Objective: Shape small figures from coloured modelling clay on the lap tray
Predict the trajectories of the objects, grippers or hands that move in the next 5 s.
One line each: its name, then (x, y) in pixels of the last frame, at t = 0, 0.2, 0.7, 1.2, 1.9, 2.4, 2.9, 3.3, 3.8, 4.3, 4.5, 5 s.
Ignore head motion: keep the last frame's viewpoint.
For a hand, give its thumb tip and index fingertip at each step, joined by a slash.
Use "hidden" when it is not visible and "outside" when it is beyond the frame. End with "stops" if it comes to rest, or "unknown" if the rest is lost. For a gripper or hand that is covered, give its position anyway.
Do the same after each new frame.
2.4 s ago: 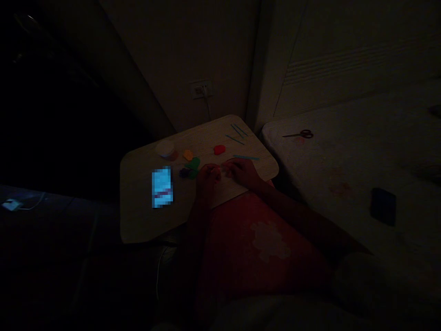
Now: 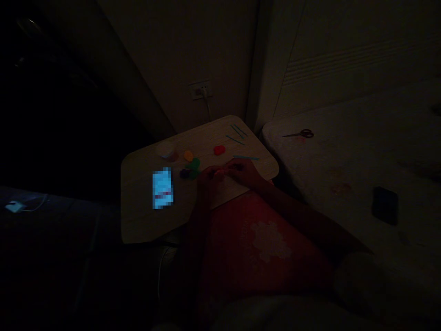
left hand: (225, 170)/(222, 171) (218, 166)/(215, 167) (216, 166)/(212, 166) (215, 166)/(212, 167) (215, 165)/(212, 167) (220, 164)/(219, 163) (228, 170)/(226, 164) (228, 168)/(228, 166) (230, 163)/(229, 167) unknown
right hand: (223, 172)/(224, 170) (224, 169)/(223, 165) (222, 178)/(221, 178) (242, 166)/(242, 161) (234, 166)/(229, 168) (227, 160)/(224, 154) (227, 165)/(225, 168) (228, 166)/(227, 169) (230, 164)/(229, 168) (235, 158)/(241, 168) (234, 160)/(233, 164) (231, 163)/(226, 162)

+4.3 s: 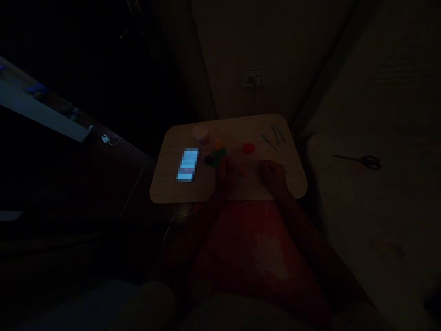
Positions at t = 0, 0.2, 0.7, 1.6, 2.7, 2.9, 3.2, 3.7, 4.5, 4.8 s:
right hand: (260, 161)/(263, 173) (258, 162)/(256, 166) (255, 165)/(250, 161) (254, 165)/(250, 169) (255, 166)/(250, 168) (253, 166)/(253, 172) (256, 163)/(259, 175) (256, 165)/(252, 164) (252, 167)/(256, 172) (254, 166)/(251, 168)

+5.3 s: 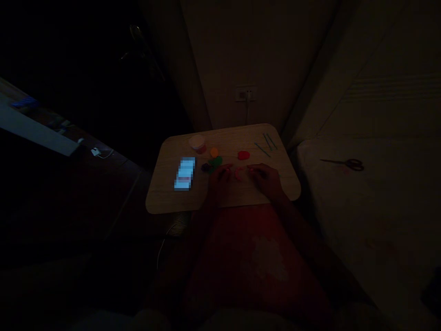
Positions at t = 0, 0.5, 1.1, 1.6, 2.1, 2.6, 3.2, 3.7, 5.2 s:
left hand: (228, 170)/(231, 166) (234, 172)/(235, 173) (235, 176)/(234, 181) (233, 173)/(237, 175) (237, 181)/(231, 183) (233, 174)/(236, 182) (237, 177)/(234, 179) (233, 175)/(232, 182) (230, 173)/(233, 172)

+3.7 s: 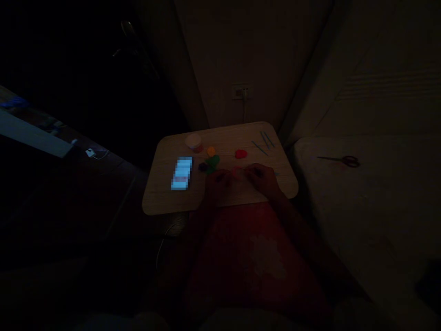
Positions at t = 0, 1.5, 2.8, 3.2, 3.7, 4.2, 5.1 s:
left hand: (230, 174)/(229, 181) (227, 172)/(231, 171) (227, 170)/(228, 167) (230, 173)/(228, 173) stops

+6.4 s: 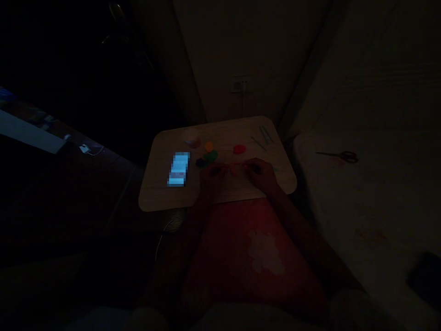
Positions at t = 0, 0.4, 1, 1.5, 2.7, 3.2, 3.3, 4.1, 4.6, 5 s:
left hand: (227, 168)/(226, 167) (228, 171)/(223, 172) (226, 167)/(226, 165) (223, 165)/(226, 171) (226, 166)/(227, 165) (231, 172)/(228, 173) (231, 171)/(227, 174) (233, 170)/(236, 162) (235, 169)/(233, 160) (234, 170)/(234, 163)

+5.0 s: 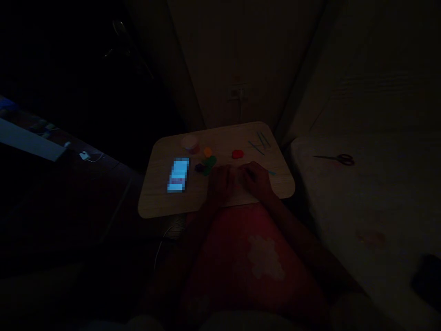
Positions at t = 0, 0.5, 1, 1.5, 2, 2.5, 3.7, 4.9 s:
small pinkish-orange clay piece: (234, 171) (233, 174) (234, 174) (234, 176) (233, 175) (233, 175) (227, 174) (223, 176)
left hand: (233, 174)/(233, 168) (233, 175)/(234, 177) (234, 176)/(235, 179) (236, 177)/(237, 180) (237, 177)/(237, 175) (231, 174)/(232, 177) (229, 171)/(224, 168) (219, 165)/(221, 171)
right hand: (243, 170)/(239, 171) (240, 174)/(237, 174) (240, 175)/(236, 175) (240, 176)/(235, 177) (240, 175)/(237, 175) (242, 175)/(237, 173) (239, 176)/(236, 176) (237, 180)/(234, 178)

